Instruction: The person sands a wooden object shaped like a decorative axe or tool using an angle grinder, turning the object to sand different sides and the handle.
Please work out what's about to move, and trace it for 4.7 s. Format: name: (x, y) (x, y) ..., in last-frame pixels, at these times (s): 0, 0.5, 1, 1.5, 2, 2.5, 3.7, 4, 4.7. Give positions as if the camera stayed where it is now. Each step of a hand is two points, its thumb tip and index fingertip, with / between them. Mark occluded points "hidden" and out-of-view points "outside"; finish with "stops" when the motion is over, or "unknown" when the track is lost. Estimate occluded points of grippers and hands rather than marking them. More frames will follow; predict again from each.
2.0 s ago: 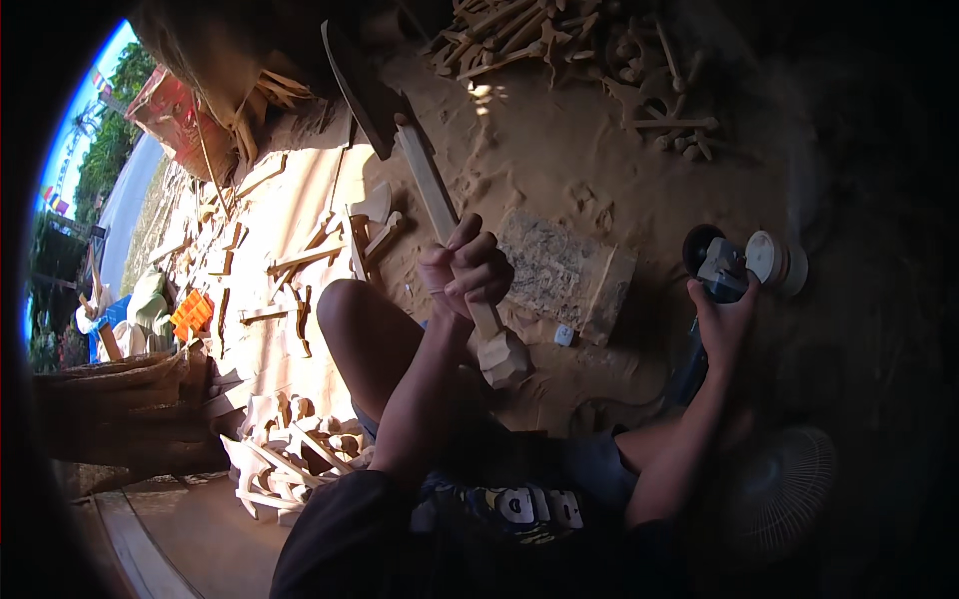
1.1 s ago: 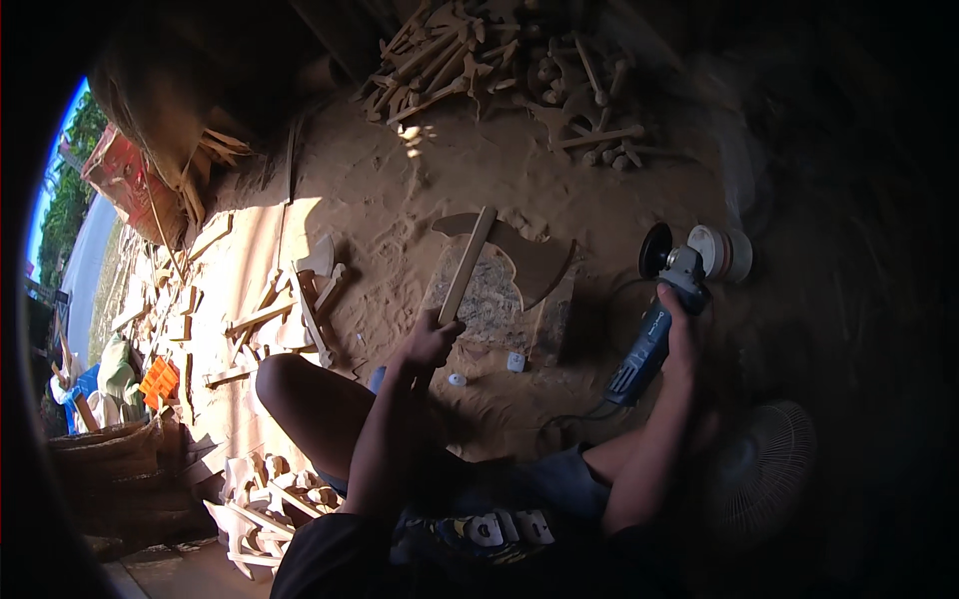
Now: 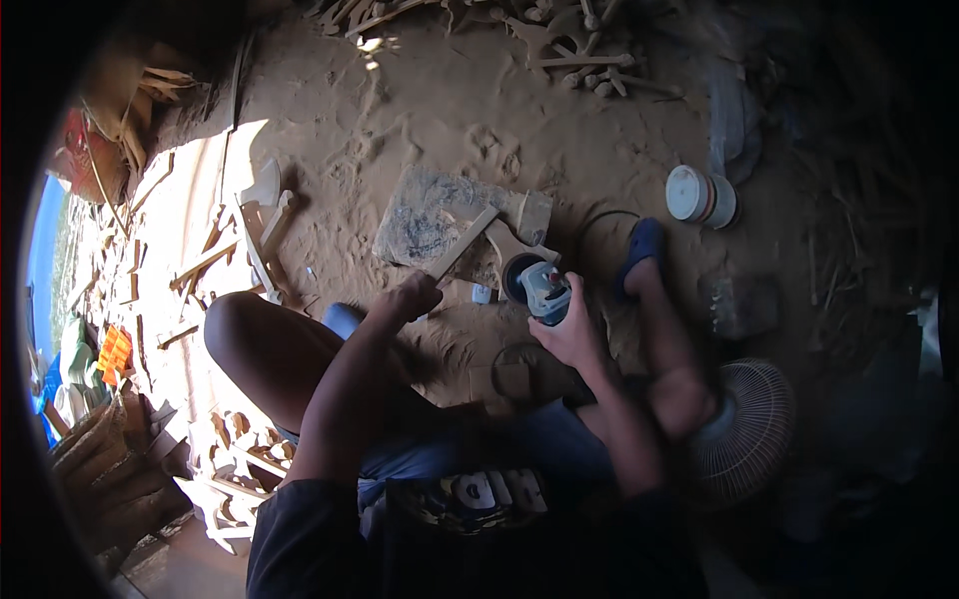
wooden axe: (458, 246) (472, 248) (465, 248) (463, 247) (460, 246) (457, 247) (472, 276) stops
angle grinder: (548, 302) (544, 329) (550, 324) (584, 302) (568, 308) (603, 261) (563, 300) (562, 282) (582, 269)
left hand: (430, 301)/(425, 298) (446, 293)/(440, 304) (438, 296)/(433, 305) (435, 295)/(430, 302) (432, 297)/(424, 306) (431, 296)/(424, 306) (452, 345)/(450, 349) stops
right hand: (537, 324)/(567, 275) (534, 344)/(564, 302) (539, 337)/(571, 297) (564, 317)/(600, 284) (556, 323)/(588, 287) (588, 274)/(620, 249) (559, 313)/(582, 273) (557, 299)/(581, 260) (568, 284)/(597, 253)

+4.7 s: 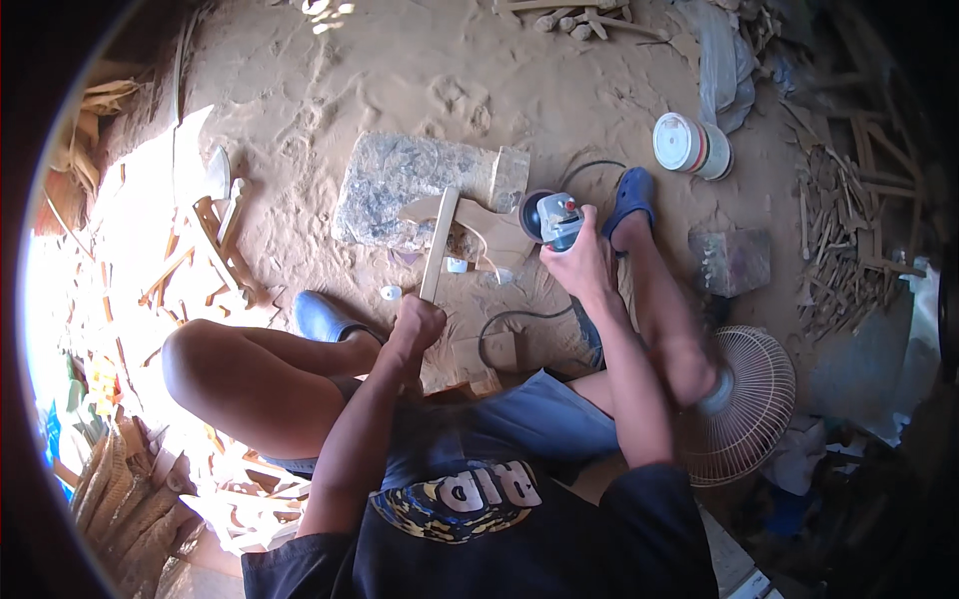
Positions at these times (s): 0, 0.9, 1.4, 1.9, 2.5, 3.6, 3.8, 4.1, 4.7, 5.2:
wooden axe: (439, 243) (431, 244) (430, 245) (433, 243) (458, 234) (467, 247) stops
angle grinder: (562, 232) (548, 223) (551, 228) (560, 227) (540, 221) (502, 228) (499, 229) (529, 229) (501, 219) (496, 206)
left hand: (428, 320)/(424, 325) (422, 314)/(419, 320) (431, 309)/(425, 318) (426, 308)/(421, 320) (469, 284)/(462, 308) (488, 304)/(475, 301) stops
right hand: (547, 250)/(578, 213) (537, 240)/(571, 207) (543, 245)/(580, 207) (547, 239)/(585, 205) (517, 234)/(569, 190) (485, 246)/(508, 186) (485, 247)/(508, 188) (515, 243)/(541, 190) (488, 240)/(511, 183) (482, 222)/(505, 166)

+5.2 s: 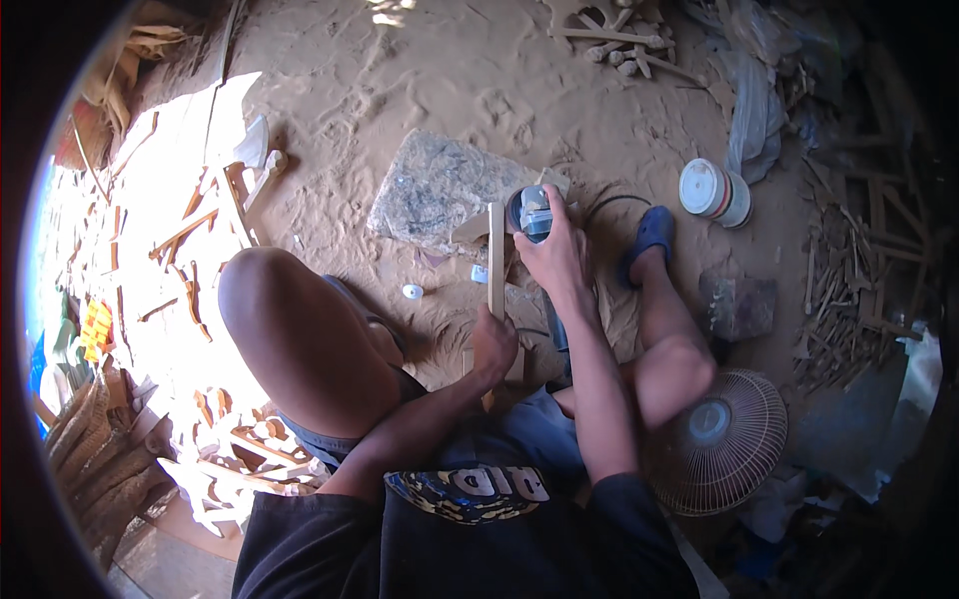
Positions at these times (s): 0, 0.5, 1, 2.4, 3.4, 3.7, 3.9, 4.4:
wooden axe: (496, 258) (495, 259) (495, 258) (441, 211) stops
angle grinder: (536, 225) (542, 231) (548, 243) (609, 277) (567, 264) (577, 264) (568, 263) (586, 267)
left hand: (506, 319)/(494, 316) (508, 318)/(496, 314) (505, 317)/(496, 312) (445, 232)/(430, 226) (424, 232)/(418, 226) stops
right hand: (521, 237)/(550, 188) (528, 243)/(560, 196) (532, 253)/(564, 206) (600, 264)/(610, 254) (542, 263)/(591, 244) (553, 264)/(597, 248) (544, 262)/(591, 241) (560, 266)/(610, 250)

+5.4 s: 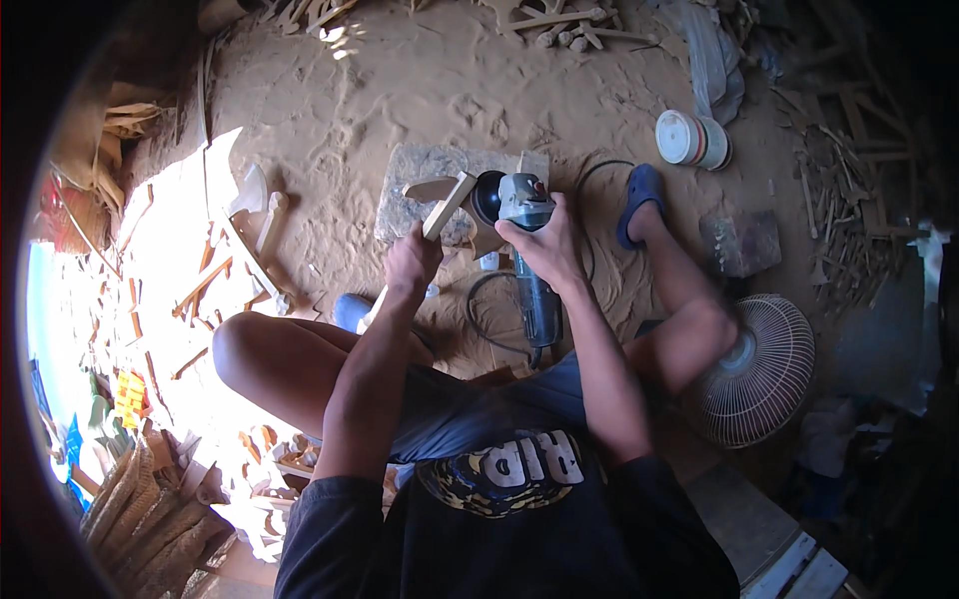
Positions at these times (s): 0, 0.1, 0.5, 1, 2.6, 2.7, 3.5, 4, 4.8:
wooden axe: (437, 219) (441, 218) (439, 217) (438, 217) (433, 204) (413, 198) (416, 237) stops
angle grinder: (527, 217) (531, 218) (535, 223) (535, 234) (576, 217) (565, 209) (523, 246) (504, 252) (502, 252)
left hand: (434, 235)/(425, 233) (435, 235)/(427, 232) (435, 234)/(426, 233) (435, 234)/(425, 232) (426, 220)/(415, 225) (417, 215)/(405, 223) (417, 247)/(441, 272) (428, 250)/(454, 269) (423, 251)/(448, 269)
right hand: (500, 226)/(547, 194) (502, 225)/(551, 193) (510, 227)/(547, 205) (511, 243)/(550, 216) (545, 228)/(595, 192) (540, 226)/(592, 192) (512, 268)/(540, 216) (495, 273)/(522, 222) (495, 271)/(518, 217)

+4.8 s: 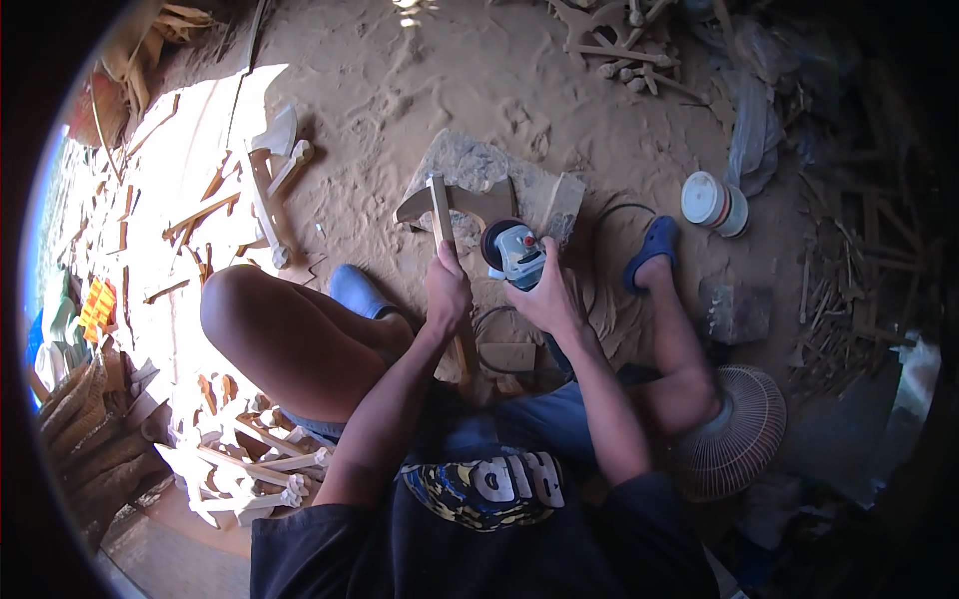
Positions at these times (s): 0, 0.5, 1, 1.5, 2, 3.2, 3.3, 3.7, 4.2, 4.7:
wooden axe: (444, 229) (443, 228) (452, 239) (444, 235) (449, 234) (447, 236) (448, 237) (451, 237) (441, 239) (475, 176)
angle grinder: (523, 265) (552, 283) (539, 248) (487, 225) (497, 228) (492, 228) (492, 228) (513, 238) (570, 251) (670, 269)
left hand: (443, 242)/(461, 266) (444, 238)/(464, 267) (473, 279)/(458, 279) (466, 280)/(450, 279) (470, 283)/(454, 278) (467, 281)/(452, 278) (468, 282)/(453, 279) (473, 284)/(457, 280) (463, 280)/(448, 279) (467, 215)/(459, 202)
right hand: (512, 282)/(547, 236) (533, 299)/(571, 258) (520, 268)/(559, 224) (477, 252)/(511, 197) (486, 250)/(520, 201) (478, 247)/(520, 199) (477, 248)/(520, 199) (496, 255)/(537, 216) (544, 258)/(594, 224) (652, 262)/(686, 251)

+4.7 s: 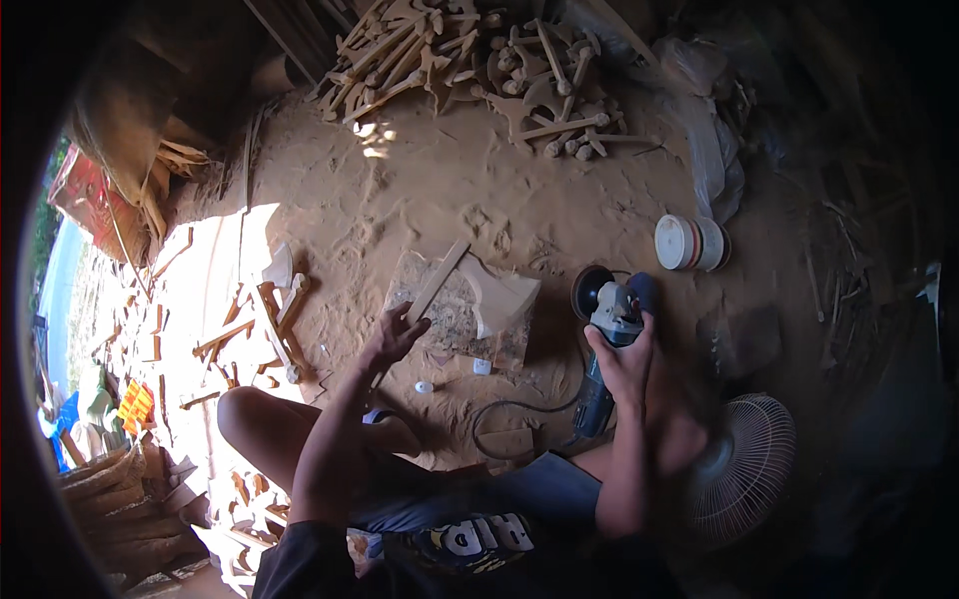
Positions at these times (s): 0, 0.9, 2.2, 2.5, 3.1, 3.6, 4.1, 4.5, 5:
wooden axe: (430, 289) (488, 296) hidden (487, 297) (487, 294) (490, 300) (481, 301) (491, 291) (490, 289)
angle grinder: (613, 329) (546, 340) (531, 336) (532, 324) (551, 316) (567, 314) (548, 330) (528, 341) (521, 342)
left hand: (428, 324)/(422, 314) (481, 347)/(460, 322) unknown
right hand: (590, 328)/(629, 306) (536, 359)/(566, 314) (526, 356)/(550, 311) (524, 342)/(551, 301) (537, 335)/(573, 298) (551, 327)/(589, 296) (538, 348)/(572, 305) (518, 362)/(551, 317) (512, 361)/(542, 316)

